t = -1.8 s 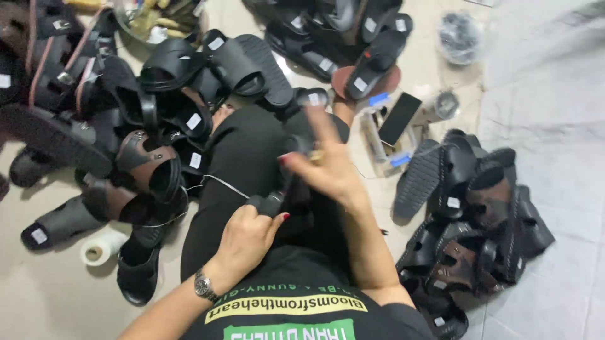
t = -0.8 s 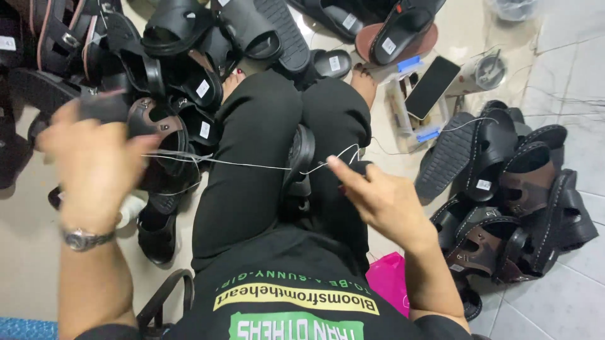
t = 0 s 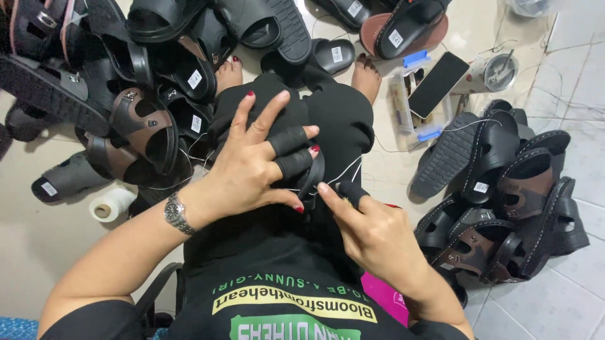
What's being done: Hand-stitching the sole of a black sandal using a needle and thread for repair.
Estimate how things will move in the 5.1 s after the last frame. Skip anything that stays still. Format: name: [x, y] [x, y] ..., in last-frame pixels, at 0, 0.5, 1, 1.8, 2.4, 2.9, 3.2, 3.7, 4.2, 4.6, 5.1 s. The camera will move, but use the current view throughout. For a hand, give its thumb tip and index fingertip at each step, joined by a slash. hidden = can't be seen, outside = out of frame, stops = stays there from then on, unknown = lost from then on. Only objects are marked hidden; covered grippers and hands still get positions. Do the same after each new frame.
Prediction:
black sandal: [310, 172] [314, 176] [314, 176] [318, 180] [311, 183] [311, 183] [311, 183] [311, 183] [313, 190] [314, 198] [314, 198]
wooden-handled stitching awl: [344, 201] [332, 198] [351, 209] [370, 224] [580, 238] [383, 194] [366, 183] [353, 210] [343, 201] [340, 196] [339, 195]
white thread: [338, 177] [286, 213] [310, 194] [325, 201] [320, 181] [332, 200] [301, 216] [298, 205] [298, 196] [295, 211] [305, 192]
left hand: [301, 207]/[314, 155] [268, 234]/[273, 226] [311, 208]/[296, 185] [311, 217]/[306, 171] [137, 155]/[119, 131] [293, 223]/[301, 199] [290, 242]/[253, 246] [288, 225]/[294, 144] [300, 213]/[317, 163] [269, 238]/[277, 231] [297, 215]/[299, 191]
right hand: [341, 215]/[321, 187] [331, 205]/[330, 191] [354, 226]/[336, 201] [359, 229]/[355, 224] outside [365, 204]/[358, 205] [358, 160]/[361, 167] [359, 218]/[336, 194] [347, 218]/[327, 192] [337, 211]/[337, 195] [334, 201]/[328, 187]

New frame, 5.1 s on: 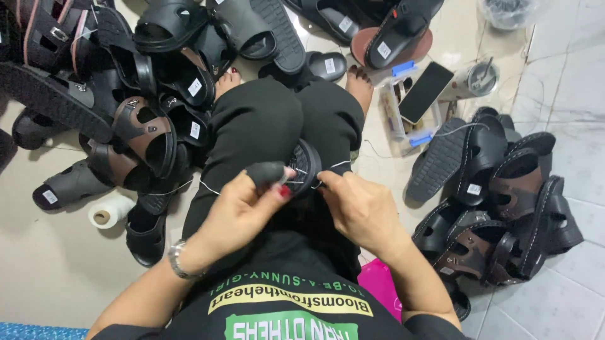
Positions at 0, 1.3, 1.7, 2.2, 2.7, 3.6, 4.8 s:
black sandal: [303, 170] [303, 170] [314, 180] [310, 185] [310, 185] [306, 159] [300, 171]
wooden-handled stitching awl: [331, 181] [369, 208] [383, 221] [521, 217] [364, 196] [336, 128] [354, 195]
white thread: [299, 178] [318, 182] [328, 194] [311, 195] [316, 182] [233, 189] [322, 187]
left hand: [292, 199]/[294, 177] [297, 222]/[280, 161] [313, 212]/[306, 165] [156, 133]/[129, 130] [289, 210]/[284, 209] [305, 202]/[288, 181] [279, 201]/[300, 143]
right hand: [326, 188]/[320, 174] [341, 217]/[346, 196] [379, 229]/[366, 221] [574, 211]/[583, 201] [348, 201]/[347, 172] [299, 144]/[325, 149] [331, 204]/[331, 169]

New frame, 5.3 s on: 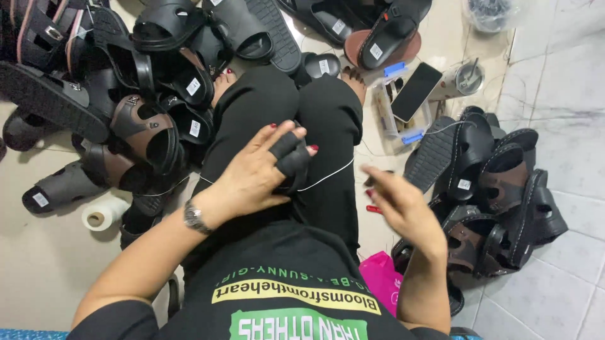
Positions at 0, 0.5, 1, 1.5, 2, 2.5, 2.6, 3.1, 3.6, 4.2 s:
wooden-handled stitching awl: [383, 189] [335, 187] [333, 190] [331, 192] [319, 187] [317, 187] [313, 189] [355, 211] [354, 217] [507, 213]
white thread: [320, 180] [320, 180] [320, 180] [320, 180] [320, 180] [288, 183] [284, 179] [307, 188] [307, 191] [294, 195]
left hand: [285, 192]/[311, 147] [281, 181]/[306, 136] [287, 191]/[293, 142] [288, 193]/[298, 147] [281, 189]/[279, 155] [287, 200]/[283, 184] [296, 201]/[277, 188] [304, 201]/[296, 165] [308, 190]/[297, 163] [160, 144]/[155, 136]
right hand: [371, 193]/[364, 167] [336, 195]/[315, 172] [332, 197]/[308, 177] [325, 199]/[303, 179] [311, 192]/[304, 177] [316, 191]/[311, 180] [314, 192]/[306, 181] [328, 220]/[329, 216] [329, 224]/[331, 223] [551, 203]/[552, 199]

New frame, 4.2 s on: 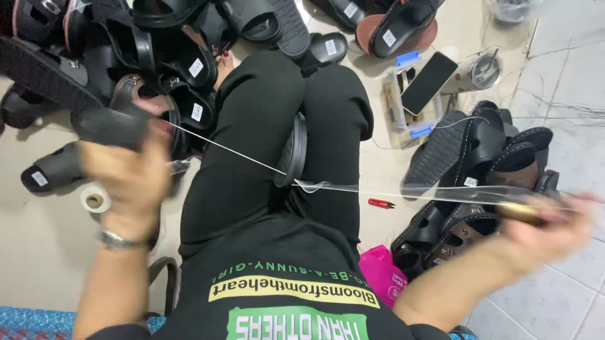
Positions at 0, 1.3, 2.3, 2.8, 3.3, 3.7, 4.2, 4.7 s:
black sandal: [294, 154] [294, 154] [307, 155] [310, 150] [307, 155] [308, 153] [306, 156] [302, 156]
wooden-handled stitching awl: [522, 212] [401, 168] [332, 179] [341, 188] [341, 189] [336, 187] [329, 181] [324, 187]
white thread: [302, 184] [286, 179] [288, 169] [288, 169] [288, 169] [288, 169] [288, 169] [288, 180]
left hand: [163, 123]/[157, 114] [155, 145]/[135, 169] [296, 192]/[303, 141] [307, 187]/[310, 139] [298, 190]/[303, 138] [299, 193]/[302, 144] [295, 191]/[305, 140] [272, 199]/[283, 186]
right hand: [572, 205]/[573, 201] [383, 165]/[382, 140] [333, 191]/[312, 169] [370, 216]/[348, 176] [341, 198]/[320, 170] [335, 201]/[316, 172] [329, 192]/[314, 172] [323, 194]/[316, 181]

